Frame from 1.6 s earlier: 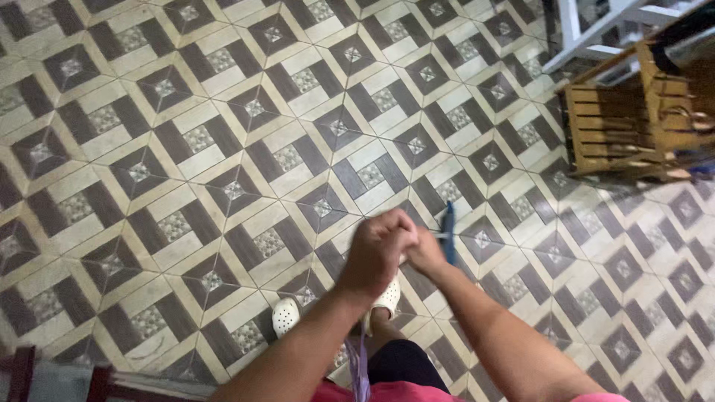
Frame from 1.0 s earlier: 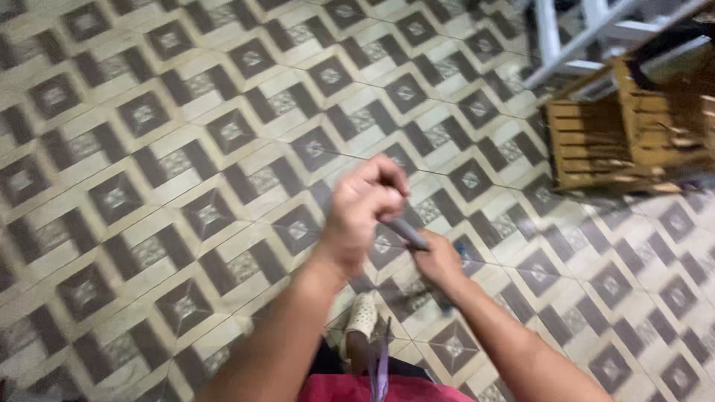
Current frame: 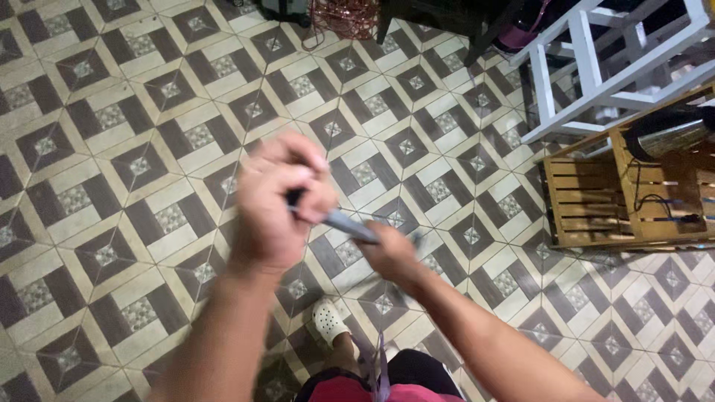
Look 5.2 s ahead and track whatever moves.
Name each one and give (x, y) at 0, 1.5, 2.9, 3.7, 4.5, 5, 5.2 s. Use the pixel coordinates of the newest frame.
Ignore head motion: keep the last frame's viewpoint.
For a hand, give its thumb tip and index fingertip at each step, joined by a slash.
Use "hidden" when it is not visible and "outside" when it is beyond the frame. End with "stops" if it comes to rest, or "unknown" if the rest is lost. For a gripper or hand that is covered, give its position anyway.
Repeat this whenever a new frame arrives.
blue broom with gray handle: (366, 233) (513, 176) (397, 63) (499, 32) outside outside (329, 11)
left hand: (301, 174)/(314, 169) (508, 142)/(503, 141) outside outside outside outside outside
right hand: (359, 242)/(359, 240) (495, 193)/(501, 187) (380, 99)/(383, 98) (480, 67)/(482, 68) (370, 31)/(355, 23) (363, 40)/(352, 40) (320, 58)/(304, 51)

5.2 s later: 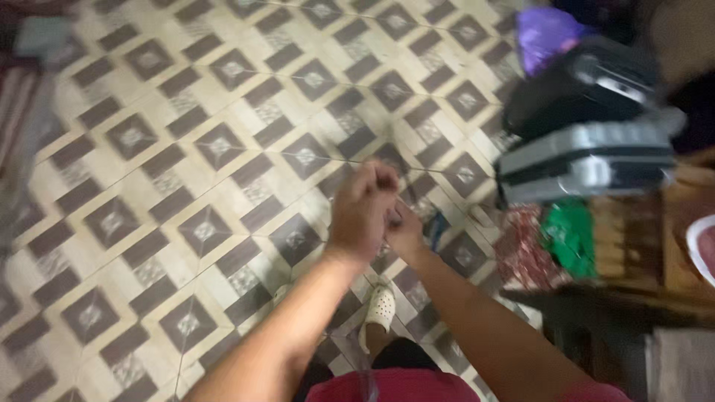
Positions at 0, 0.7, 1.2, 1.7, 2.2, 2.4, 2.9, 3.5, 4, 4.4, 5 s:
blue broom with gray handle: (395, 219) (448, 188) (296, 111) (392, 180) (202, 128) (193, 108) (390, 132) (320, 35) (452, 73) (380, 48) (444, 47)
left hand: (387, 198)/(391, 193) (430, 174)/(435, 157) (243, 26)/(246, 12) (353, 146)/(358, 140) (110, 8)/(113, 13) (58, 26)/(46, 24) (357, 101)/(359, 91) outside (453, 15)/outside outside outside
right hand: (383, 218)/(387, 199) (446, 190)/(443, 176) (300, 138)/(296, 117) (393, 197)/(399, 189) (208, 128)/(209, 107) (214, 133)/(215, 118) (389, 147)/(388, 148) (311, 81)/(316, 81) (433, 99)/(434, 95) (336, 43)/(332, 36) (438, 80)/(441, 79)

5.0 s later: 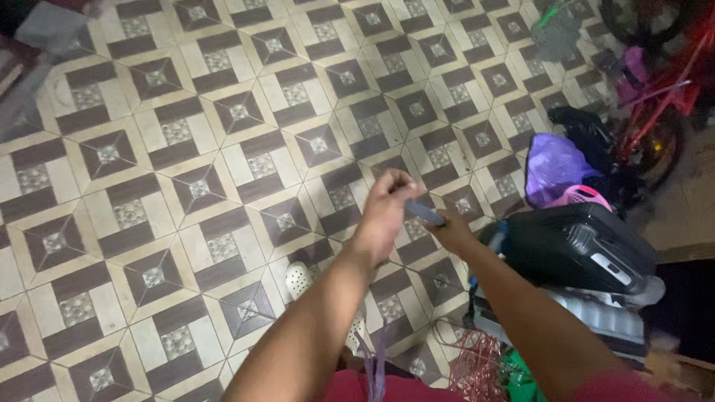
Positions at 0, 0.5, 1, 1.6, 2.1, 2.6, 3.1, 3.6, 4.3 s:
blue broom with gray handle: (436, 219) (295, 176) (415, 162) (393, 127) (500, 120) (465, 101) (468, 70) (420, 48) (493, 44)
left hand: (416, 185)/(416, 184) (301, 75)/(305, 62) (402, 121)/(409, 113) (436, 32)/(445, 8) (508, 64)/(512, 56) (492, 35)/(505, 13) outside outside outside
right hand: (426, 225)/(431, 223) (276, 139)/(265, 131) (410, 181)/(408, 176) (358, 117)/(358, 101) (474, 149)/(471, 146) (414, 113)/(411, 103) (439, 108)/(440, 112) (396, 87)/(395, 82) (472, 80)/(477, 68)

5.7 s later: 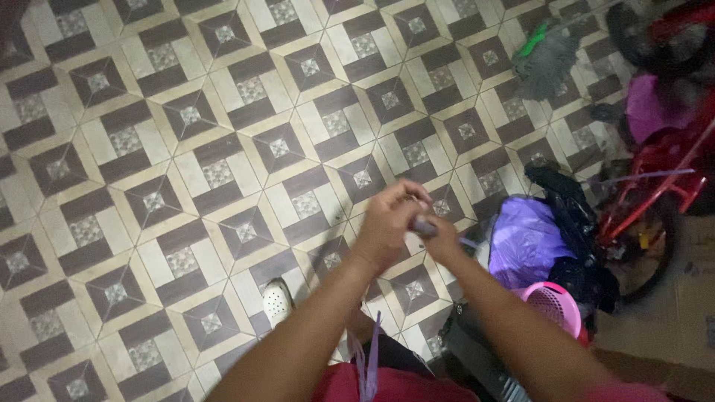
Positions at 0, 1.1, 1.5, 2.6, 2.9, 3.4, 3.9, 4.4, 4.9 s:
blue broom with gray handle: (428, 229) (439, 188) (267, 111) (259, 41) (254, 0) (506, 109) outside (551, 92) outside
left hand: (421, 207)/(429, 206) (422, 160)/(422, 180) outside/(262, 3) outside outside (501, 75)/(507, 63) outside (556, 58)/(559, 47) outside
right hand: (417, 232)/(418, 224) (404, 197)/(402, 190) (248, 98)/(245, 71) (266, 49)/(262, 31) (267, 43)/(260, 32) (492, 134)/(491, 129) (389, 34)/(390, 29) (536, 122)/(532, 113) (403, 8)/outside

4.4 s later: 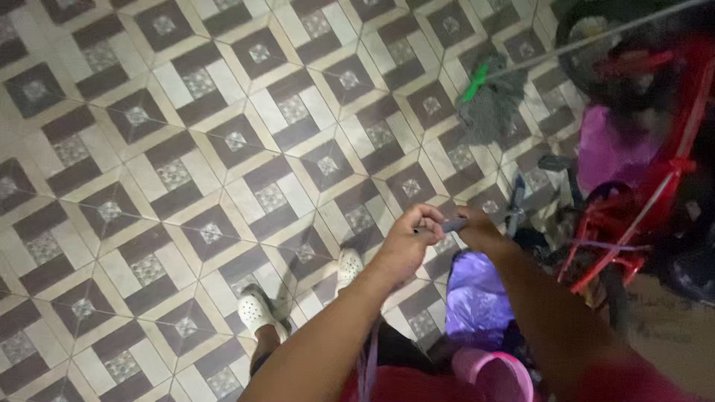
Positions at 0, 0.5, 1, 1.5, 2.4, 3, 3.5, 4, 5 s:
blue broom with gray handle: (457, 224) (278, 171) (396, 171) (256, 161) (338, 144) outside (416, 137) (258, 29) (235, 46)
left hand: (437, 232)/(440, 219) (231, 142)/(245, 126) (335, 156)/(346, 147) (194, 127)/(207, 126) (273, 114)/(289, 124) outside (378, 136)/(387, 117) outside outside
right hand: (459, 227)/(454, 217) (268, 175)/(261, 167) (401, 182)/(398, 179) (262, 169)/(262, 165) (360, 162)/(359, 154) (78, 120)/(92, 126) (423, 160)/(420, 146) (264, 87)/(262, 79) (247, 87)/(257, 82)

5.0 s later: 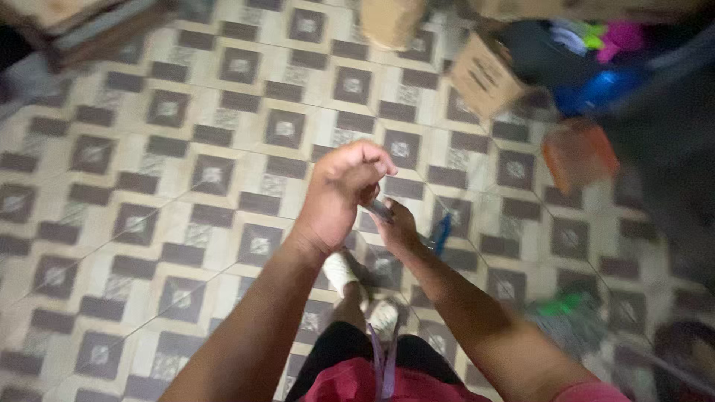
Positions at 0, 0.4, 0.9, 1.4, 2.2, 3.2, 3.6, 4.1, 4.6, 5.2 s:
blue broom with gray handle: (384, 213) (275, 139) (512, 201) (413, 133) (585, 182) (547, 176) (411, 115) (369, 104) (365, 113) (382, 90)
left hand: (380, 168)/(392, 174) (154, 49)/(156, 35) (497, 180)/(499, 169) (436, 44)/(457, 26) (597, 166)/(595, 156) (547, 131)/(556, 134) (420, 19)/outside (309, 41)/(311, 29) (329, 80)/(327, 69) (306, 50)/(311, 42)
right hand: (369, 209)/(379, 209) (279, 155)/(284, 155) (503, 213)/(502, 205) (369, 136)/(366, 136) (554, 197)/(551, 193) (523, 189)/(520, 181) (371, 128)/(370, 125) (368, 132)/(356, 120) (360, 136)/(360, 132) (390, 104)/(387, 105)

